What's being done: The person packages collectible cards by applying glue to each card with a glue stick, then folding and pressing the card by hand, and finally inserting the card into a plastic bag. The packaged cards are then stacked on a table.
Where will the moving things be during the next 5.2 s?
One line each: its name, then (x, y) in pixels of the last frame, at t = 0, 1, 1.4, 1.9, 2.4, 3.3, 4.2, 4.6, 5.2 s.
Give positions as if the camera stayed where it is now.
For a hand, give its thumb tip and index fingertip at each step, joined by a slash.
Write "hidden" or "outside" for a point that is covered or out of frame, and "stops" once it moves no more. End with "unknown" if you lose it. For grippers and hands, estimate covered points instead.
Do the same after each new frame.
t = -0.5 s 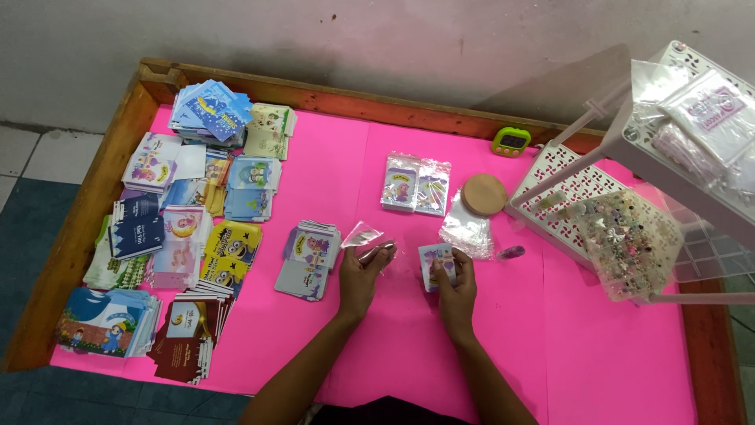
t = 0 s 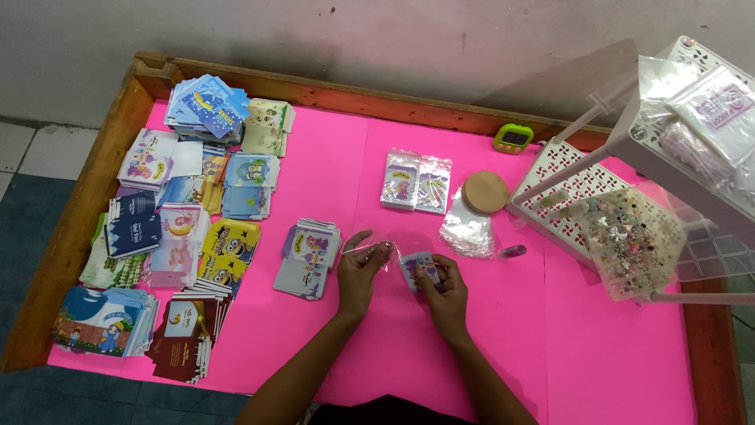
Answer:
folded purple cartoon card: (420, 270) (404, 278) (404, 283) (406, 279) (420, 270) (414, 262) (414, 259) (416, 256) (416, 250)
small clear plastic bag: (374, 250) (379, 246) (385, 246) (397, 251) (418, 269) (414, 258) (415, 261) (418, 260) (420, 254)
left hand: (382, 249)/(368, 233) (395, 255)/(379, 240) (401, 261)/(378, 232) (408, 265)/(387, 230) (402, 262)/(401, 253) (401, 259)/(395, 255) (399, 258)/(399, 258) (408, 266)/(403, 267) (407, 267)/(404, 266)
right hand: (419, 272)/(429, 257) (401, 281)/(409, 269) (402, 279)/(400, 274) (409, 281)/(407, 275) (419, 267)/(421, 268) (417, 271)/(419, 263) (416, 271)/(420, 261) (421, 265)/(425, 277) (420, 270)/(428, 274)

